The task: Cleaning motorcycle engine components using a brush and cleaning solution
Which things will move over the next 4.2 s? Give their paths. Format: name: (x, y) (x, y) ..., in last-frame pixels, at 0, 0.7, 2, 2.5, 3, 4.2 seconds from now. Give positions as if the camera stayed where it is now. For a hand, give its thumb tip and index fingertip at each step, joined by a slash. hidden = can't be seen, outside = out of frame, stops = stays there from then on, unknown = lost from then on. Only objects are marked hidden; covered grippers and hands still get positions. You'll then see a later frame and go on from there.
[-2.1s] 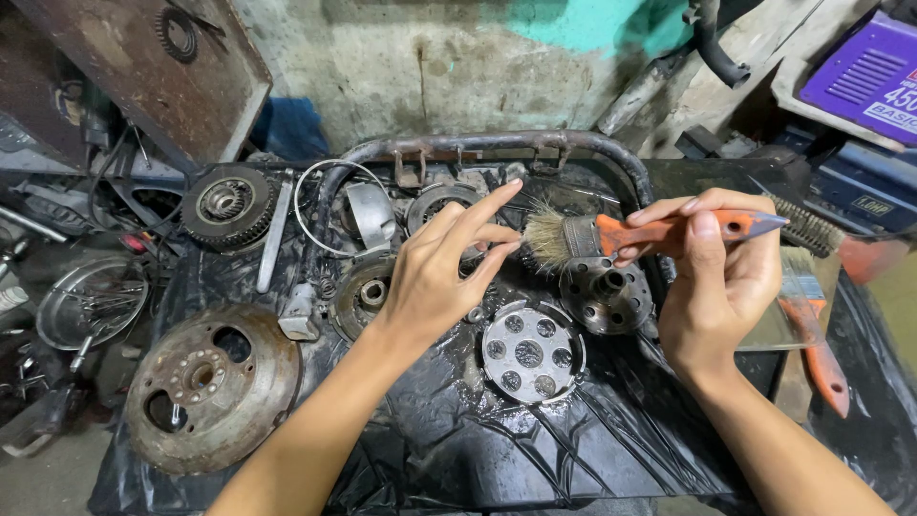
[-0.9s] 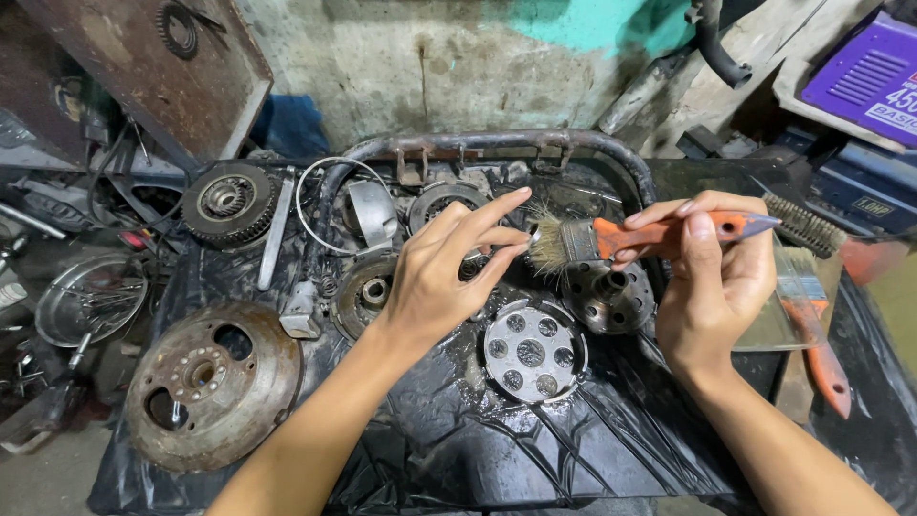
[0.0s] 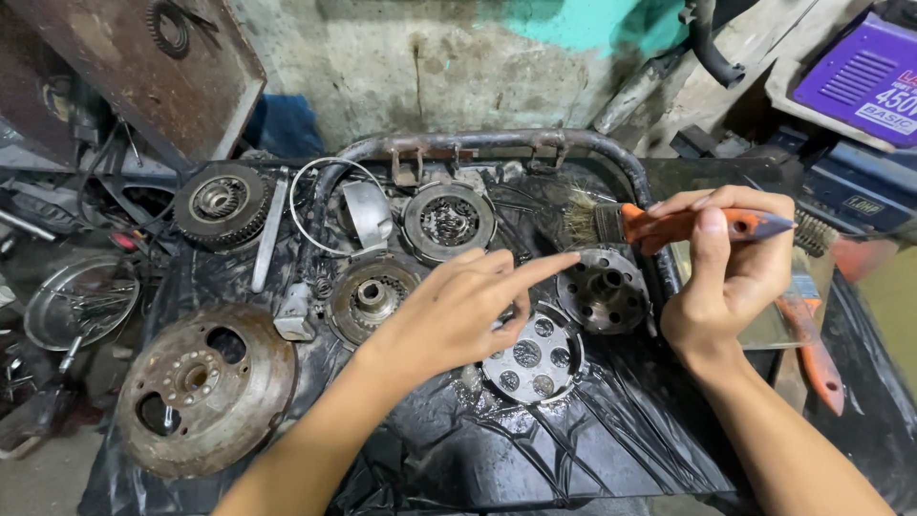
orange-handled paintbrush: (665, 225) (657, 229) (646, 235) (648, 240) (641, 256) (627, 241)
left hand: (517, 314)/(574, 250) (517, 331)/(573, 264) (474, 299)/(472, 276) (478, 324)/(477, 301) (507, 255)/(517, 225) (504, 236)/(523, 214)
right hand: (717, 211)/(714, 207) (708, 215)/(702, 209) (695, 224)/(689, 218) (691, 228)/(686, 224) (694, 234)/(686, 230) (681, 233)/(670, 226)

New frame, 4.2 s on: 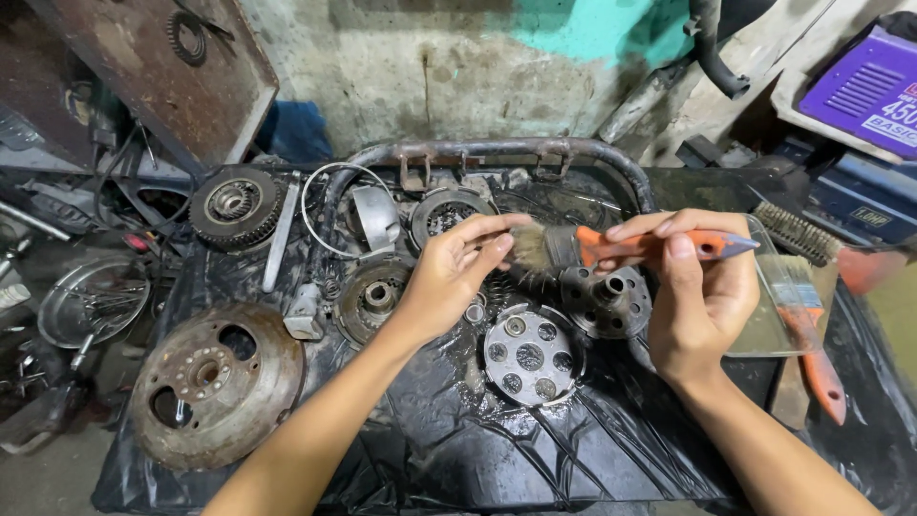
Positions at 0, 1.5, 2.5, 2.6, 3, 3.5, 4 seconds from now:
orange-handled paintbrush: (628, 248) (626, 241) (625, 234) (623, 235) (626, 232) (629, 223) (625, 222)
small metal washer: (510, 234) (507, 221) stops
left hand: (508, 242)/(527, 221) (499, 233)/(507, 216) stops
right hand: (680, 241)/(669, 235) (673, 242)/(663, 232) (682, 231)/(675, 222) (681, 232)/(673, 222) (687, 230)/(678, 220) (687, 220)/(680, 213) (679, 217)/(676, 211)

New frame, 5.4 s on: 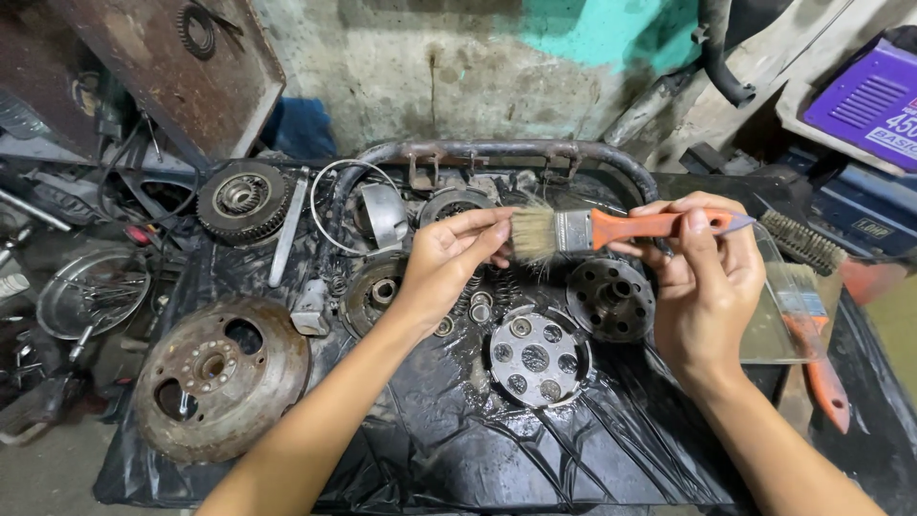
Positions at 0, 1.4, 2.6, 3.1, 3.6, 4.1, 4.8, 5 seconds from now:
orange-handled paintbrush: (632, 228) (635, 234) (635, 234) (638, 239) (636, 241) (642, 243) (647, 239) (651, 241)
small metal washer: (513, 219) (515, 219) (523, 240) (522, 238) (520, 235) (524, 237) stops
left hand: (507, 232)/(515, 215) (507, 233)/(518, 212) (523, 252)/(529, 234) (521, 253)/(526, 233) (518, 252)/(523, 229) (521, 254)/(528, 231) stops
right hand: (697, 218)/(683, 211) (699, 217)/(686, 211) (688, 212)/(678, 205) (698, 222)/(686, 213) (699, 227)/(688, 216) (703, 229)/(691, 220) (708, 228)/(695, 220) (709, 228)/(701, 221)

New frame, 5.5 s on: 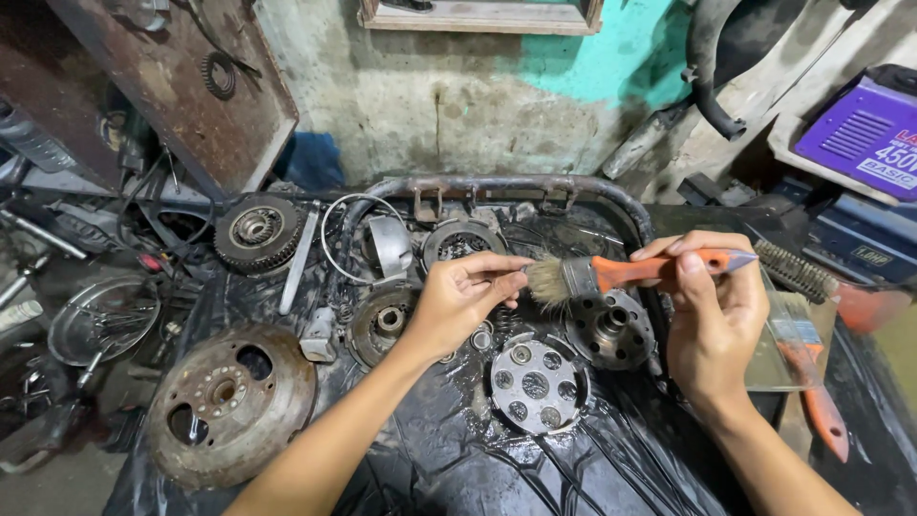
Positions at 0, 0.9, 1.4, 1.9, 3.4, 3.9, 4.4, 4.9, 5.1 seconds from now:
right hand: (689, 260)/(681, 253) (684, 272)/(671, 261) (690, 267)/(676, 256) (692, 267)/(680, 256) (680, 275)/(668, 268) (678, 272)/(664, 261) (680, 267)/(669, 257) (686, 258)/(678, 253) (686, 254)/(675, 251)

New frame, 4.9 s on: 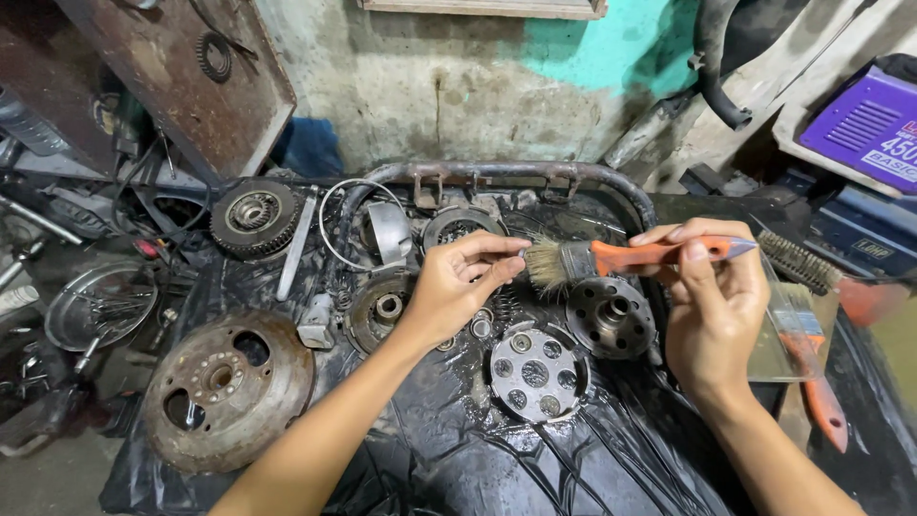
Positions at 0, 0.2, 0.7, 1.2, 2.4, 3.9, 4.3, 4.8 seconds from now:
right hand: (691, 246)/(682, 241) (691, 242)/(679, 239) (686, 247)/(676, 243) (713, 247)/(702, 241) (685, 246)/(676, 243) (687, 253)/(679, 248) (694, 245)/(686, 242) (688, 244)/(684, 242)

